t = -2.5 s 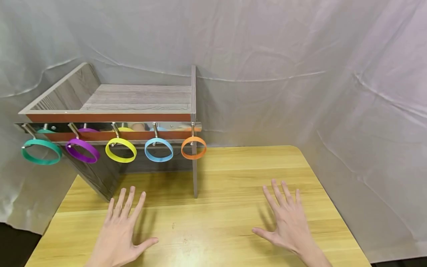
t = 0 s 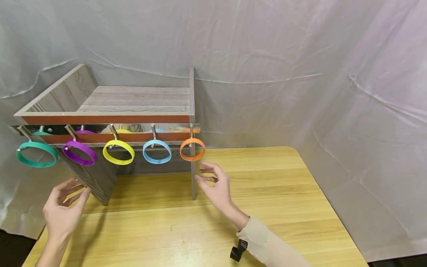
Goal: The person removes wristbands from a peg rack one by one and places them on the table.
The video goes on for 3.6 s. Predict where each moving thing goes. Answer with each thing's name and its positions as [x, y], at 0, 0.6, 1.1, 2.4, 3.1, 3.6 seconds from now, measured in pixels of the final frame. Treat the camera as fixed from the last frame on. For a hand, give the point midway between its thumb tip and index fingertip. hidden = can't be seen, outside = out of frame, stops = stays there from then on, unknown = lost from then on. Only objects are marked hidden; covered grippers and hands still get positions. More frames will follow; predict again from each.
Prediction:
gray wooden shelf with peg rack: [124, 129] [124, 129] [124, 129] [127, 130] [130, 130] [133, 131]

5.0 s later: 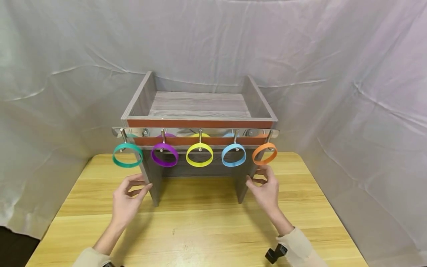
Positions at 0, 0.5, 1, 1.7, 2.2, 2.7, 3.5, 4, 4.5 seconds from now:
right hand: [253, 172] [252, 172] [252, 171] [252, 172] [257, 172] [273, 169] [279, 153] [275, 152] [278, 156]

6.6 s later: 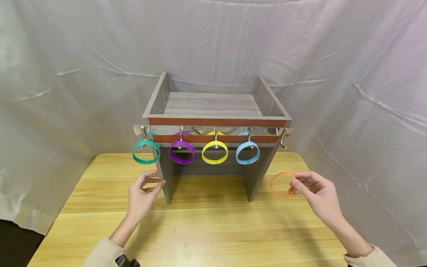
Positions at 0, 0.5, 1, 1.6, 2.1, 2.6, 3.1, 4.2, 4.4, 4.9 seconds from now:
orange wristband: [284, 185] [284, 192] [276, 204] [270, 214] [272, 217] stops
right hand: [294, 180] [293, 188] [285, 199] [278, 209] [279, 212] [279, 214] [280, 213] [280, 190] [277, 186] [269, 173]

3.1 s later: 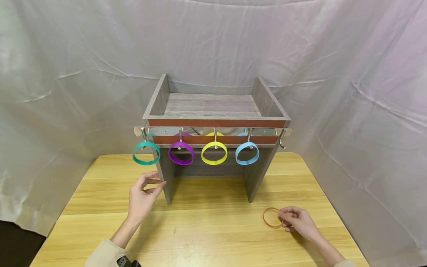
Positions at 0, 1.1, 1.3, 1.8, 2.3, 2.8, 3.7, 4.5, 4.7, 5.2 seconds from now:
right hand: [281, 213] [280, 191] [277, 186] [268, 174] [263, 163] [257, 160] [257, 160] [261, 159] stops

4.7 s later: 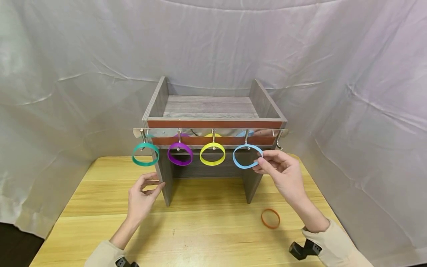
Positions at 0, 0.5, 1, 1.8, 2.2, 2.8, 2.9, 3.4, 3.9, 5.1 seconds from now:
light blue wristband: [248, 156] [249, 158] [251, 163] [250, 179] [247, 187] [246, 196] [245, 200] [243, 211] [243, 219] [244, 221]
right hand: [260, 159] [261, 161] [264, 163] [262, 178] [258, 186] [255, 196] [254, 198] [253, 209] [250, 216] [251, 219]

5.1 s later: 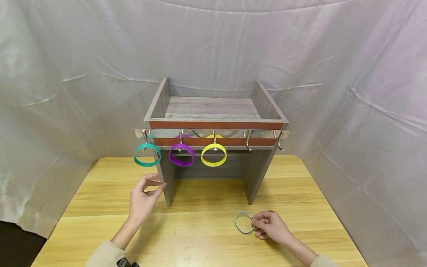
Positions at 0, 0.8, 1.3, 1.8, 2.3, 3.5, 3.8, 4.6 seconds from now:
right hand: [253, 221] [255, 219] [249, 206] [242, 190] [240, 178] [228, 159] [226, 159] [224, 159]

